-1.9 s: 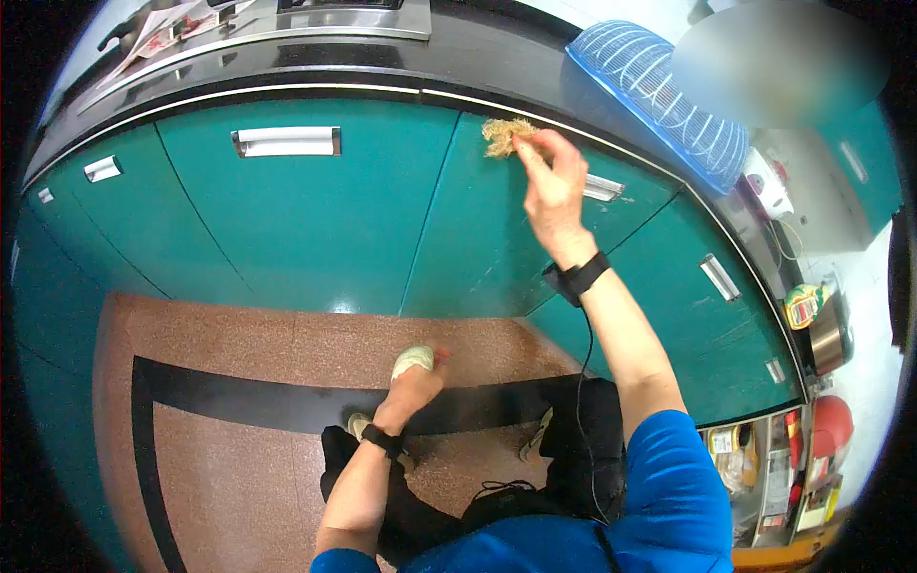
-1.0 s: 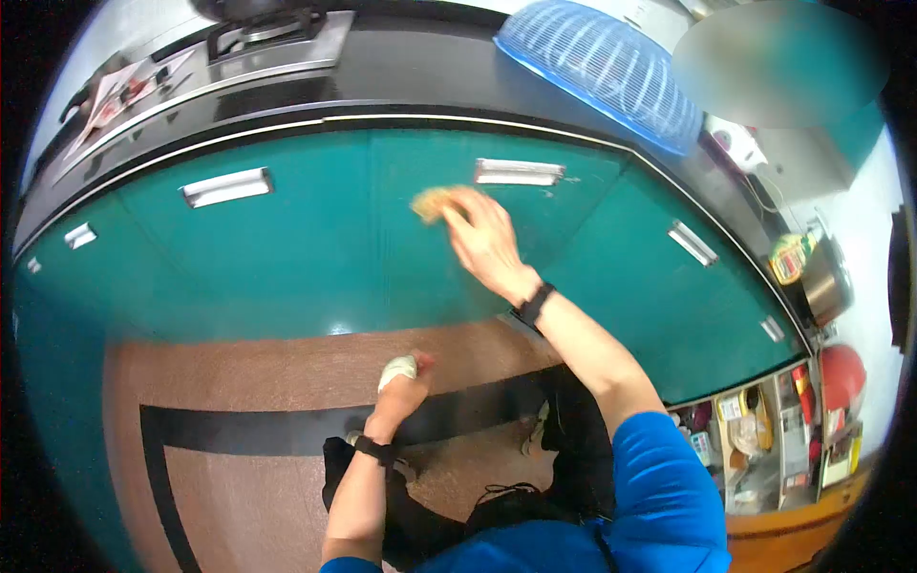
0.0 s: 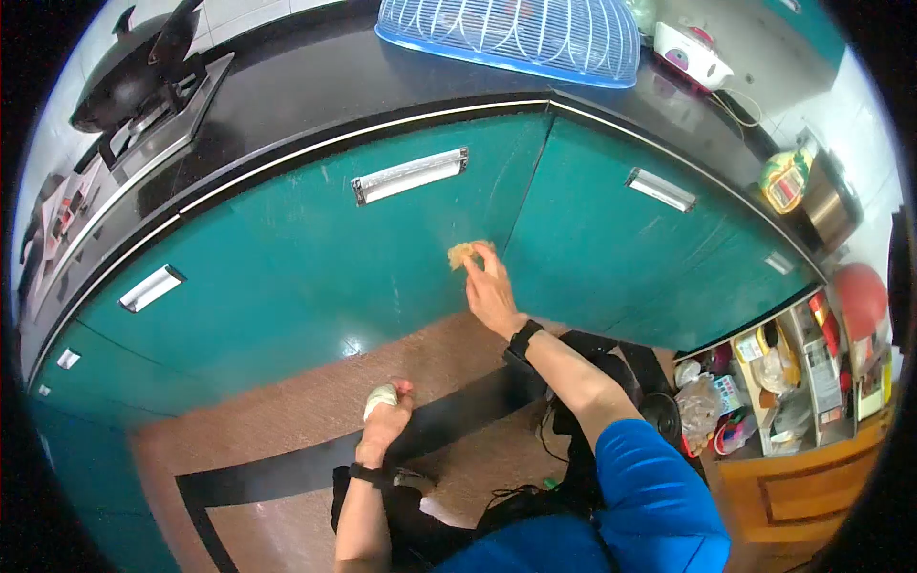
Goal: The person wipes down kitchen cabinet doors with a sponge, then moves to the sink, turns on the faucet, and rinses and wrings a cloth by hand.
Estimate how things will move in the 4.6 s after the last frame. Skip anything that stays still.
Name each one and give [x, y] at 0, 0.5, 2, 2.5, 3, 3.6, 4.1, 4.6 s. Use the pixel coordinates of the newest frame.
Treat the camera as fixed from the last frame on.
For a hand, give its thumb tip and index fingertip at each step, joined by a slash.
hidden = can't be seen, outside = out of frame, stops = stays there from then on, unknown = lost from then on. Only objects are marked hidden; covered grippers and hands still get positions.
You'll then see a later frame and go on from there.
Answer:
tan loofah sponge: [463, 254] [508, 213] [461, 249] [438, 314] [422, 177] [411, 332] [365, 234] [379, 332]
folded pale green cloth: [380, 398] [384, 392] [398, 390] [385, 386] [385, 397] [357, 393] [370, 393] [315, 420]
left hand: [407, 391]/[407, 386] [414, 378]/[412, 377] [429, 378]/[427, 372] [411, 371]/[410, 365] [414, 382]/[413, 376] [382, 376]/[381, 368] [395, 378]/[394, 373] [334, 398]/[333, 391]
right hand: [475, 265]/[466, 241] [500, 236]/[506, 210] [465, 246]/[460, 244] [442, 306]/[443, 305] [432, 178]/[431, 181] [410, 327]/[411, 325] [372, 231]/[364, 228] [379, 329]/[380, 324]

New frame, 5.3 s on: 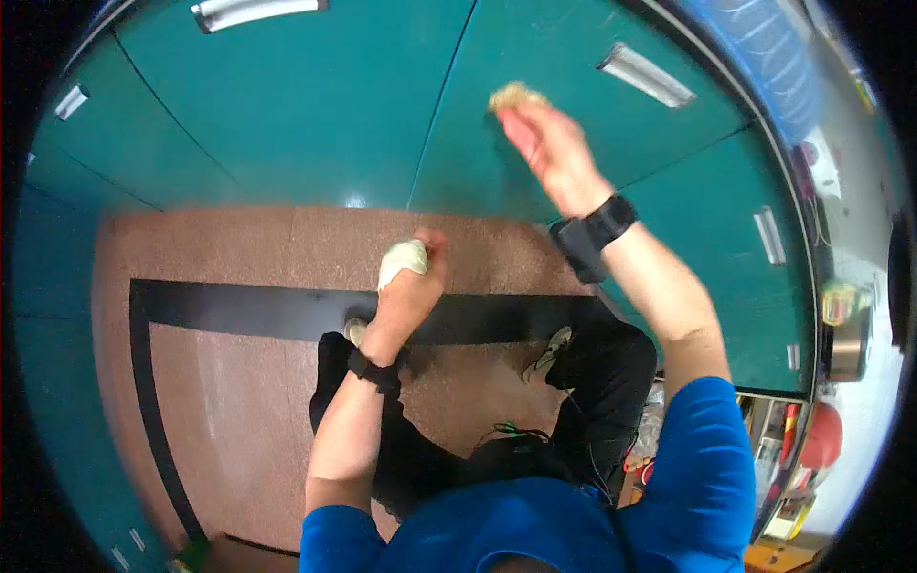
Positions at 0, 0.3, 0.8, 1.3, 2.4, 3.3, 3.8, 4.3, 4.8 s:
tan loofah sponge: [513, 97] [498, 24] [415, 212] [431, 147] [439, 212] [536, 124] [672, 145] [582, 74] [618, 183]
folded pale green cloth: [403, 261] [392, 259] [341, 265] [373, 263] [386, 247] [419, 241] [426, 241] [416, 241] [396, 245]
left hand: [441, 249]/[440, 242] [433, 246]/[432, 237] [378, 240]/[377, 230] [407, 244]/[411, 237] [421, 228]/[421, 222] [461, 224]/[460, 224] [467, 224]/[468, 220] [457, 226]/[458, 221] [441, 228]/[441, 224]
right hand: [524, 100]/[515, 89] [509, 32]/[494, 27] [416, 209]/[420, 207] [436, 146]/[429, 136] [440, 208]/[438, 206] [548, 125]/[538, 125] [675, 141]/[670, 138] [601, 78]/[588, 73] [623, 181]/[619, 173]

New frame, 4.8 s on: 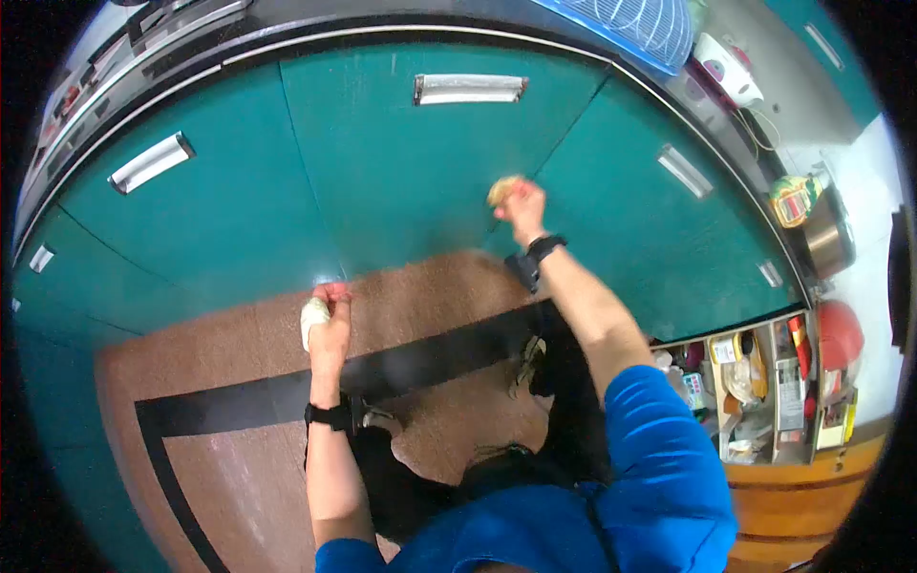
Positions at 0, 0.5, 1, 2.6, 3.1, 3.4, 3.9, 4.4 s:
tan loofah sponge: [504, 189] [544, 106] [483, 239] [506, 206] [577, 84] [484, 68] [287, 182] [468, 79]
folded pale green cloth: [314, 318] [343, 309] [358, 304] [365, 301] [355, 310] [343, 313] [312, 323] [315, 323]
left hand: [345, 292]/[344, 289] [374, 286]/[375, 282] [383, 291]/[384, 285] [396, 281]/[397, 278] [388, 289]/[389, 284] [374, 295]/[374, 289] [339, 301]/[339, 295] [341, 296]/[344, 295]
right hand: [509, 185]/[501, 180] [550, 105]/[547, 105] [481, 236]/[486, 231] [497, 221]/[498, 211] [579, 80]/[588, 80] [494, 62]/[496, 56] [312, 192]/[295, 184] [476, 102]/[470, 81]

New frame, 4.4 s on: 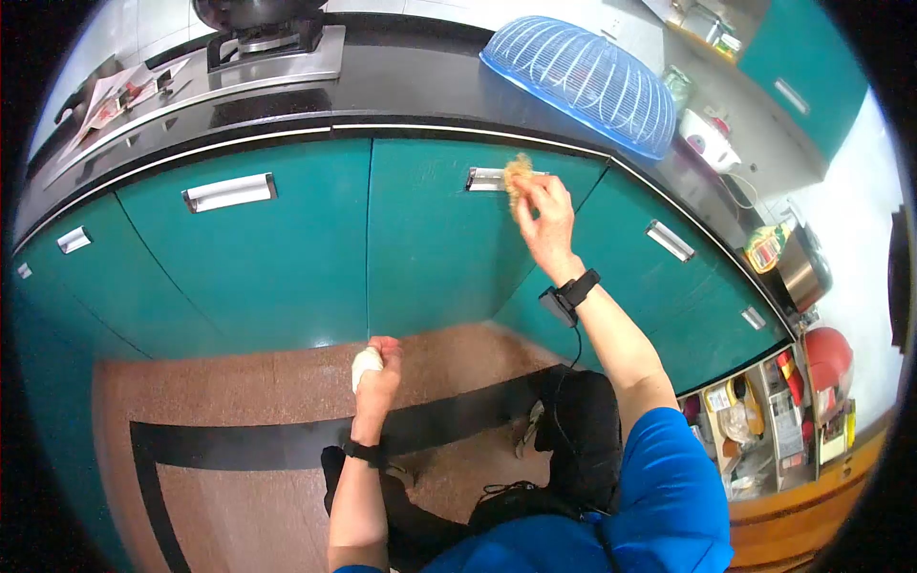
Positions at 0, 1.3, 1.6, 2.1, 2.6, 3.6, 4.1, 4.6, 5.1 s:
tan loofah sponge: [517, 176] [491, 186] [555, 196] [507, 182] [537, 178] [696, 250] [704, 261] [661, 289] [676, 257]
folded pale green cloth: [365, 365] [393, 359] [384, 361] [393, 356] [405, 354] [445, 349] [436, 347] [447, 341] [450, 337]
left hand: [393, 343]/[394, 343] [421, 343]/[422, 339] [412, 345]/[412, 341] [422, 338]/[421, 338] [433, 338]/[431, 337] [471, 341]/[470, 340] [462, 342]/[461, 339] [475, 337]/[473, 333] [477, 331]/[475, 329]
right hand: [521, 194]/[519, 178] [500, 196]/[500, 190] [558, 202]/[559, 196] [514, 185]/[517, 178] [543, 178]/[543, 173] [701, 252]/[703, 247] [709, 264]/[711, 257] [667, 287]/[667, 285] [680, 257]/[681, 247]

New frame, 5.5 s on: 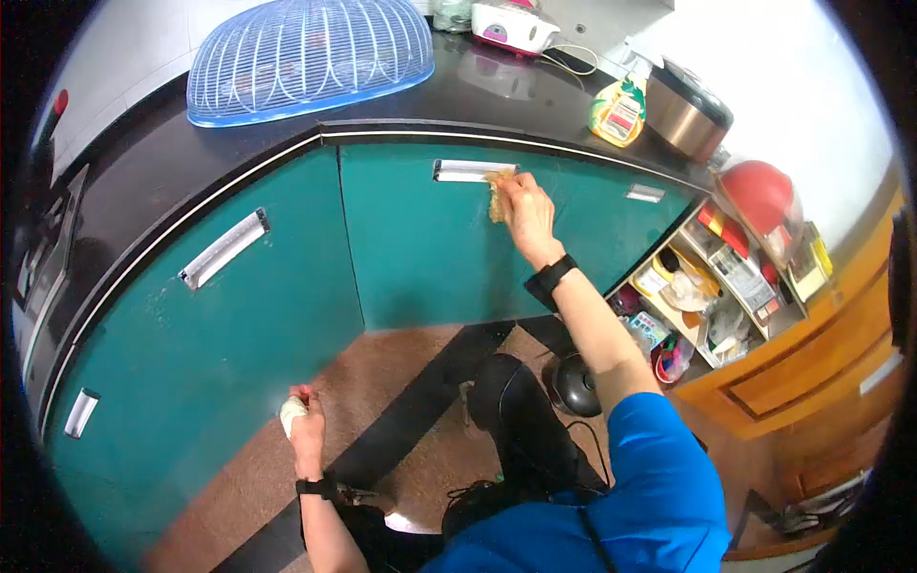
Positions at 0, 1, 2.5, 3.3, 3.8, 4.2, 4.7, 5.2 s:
tan loofah sponge: [497, 196] [664, 210] [664, 195] [589, 268] [585, 253] [578, 313] [579, 313] [616, 284]
folded pale green cloth: [292, 413] [450, 347] [435, 375] [456, 363] [450, 371] [442, 358] [442, 357] [461, 350]
left hand: [313, 390]/[309, 389] [481, 336]/[479, 332] [461, 364]/[461, 360] [480, 352]/[478, 349] [472, 358]/[470, 357] [459, 355]/[455, 357] [455, 365]/[455, 361] [477, 355]/[476, 352]
right hand: [502, 192]/[497, 179] [674, 209]/[676, 202] [667, 195]/[669, 193] [594, 259]/[595, 261] [591, 249]/[590, 251] [585, 311]/[585, 310] [585, 308]/[584, 309] [622, 280]/[616, 282]

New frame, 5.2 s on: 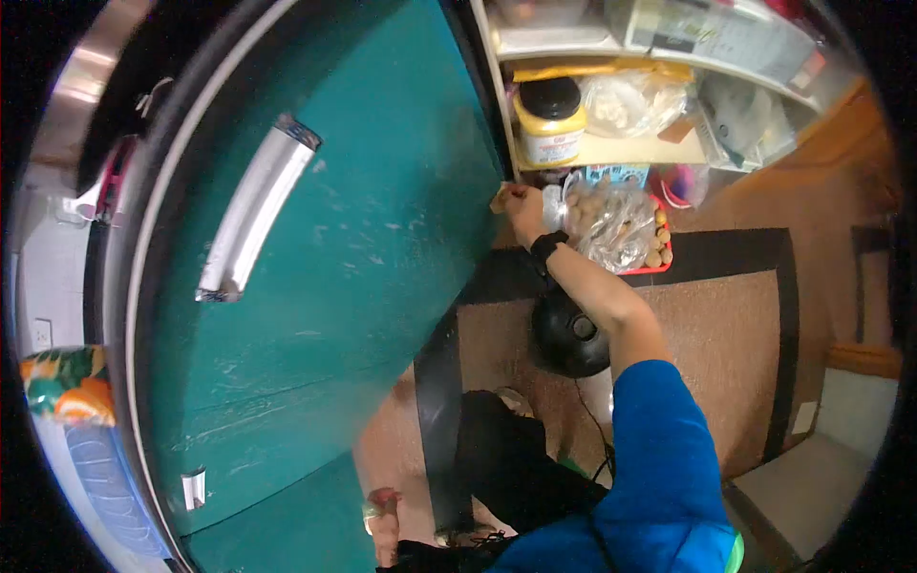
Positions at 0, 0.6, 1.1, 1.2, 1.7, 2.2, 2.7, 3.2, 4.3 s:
tan loofah sponge: [500, 198] [391, 10] [481, 201] [489, 226] [464, 289] [441, 322] [320, 172] [451, 302] [423, 342]
folded pale green cloth: [370, 514] [369, 530] [368, 535] [368, 533] [378, 539] [377, 551] [381, 550] [378, 558] [370, 554]
left hand: [392, 492]/[389, 489] [386, 505]/[387, 505] [386, 511]/[385, 509] [386, 509]/[384, 507] [397, 515]/[395, 513] [395, 527]/[393, 525] [395, 525]/[398, 525] [393, 532]/[393, 530] [383, 533]/[384, 530]
right hand: [505, 184]/[500, 193] outside [484, 195]/[490, 184] [493, 214]/[492, 211] [460, 281]/[459, 283] [435, 323]/[435, 324] [329, 185]/[328, 164] [453, 291]/[457, 287] [420, 339]/[424, 337]

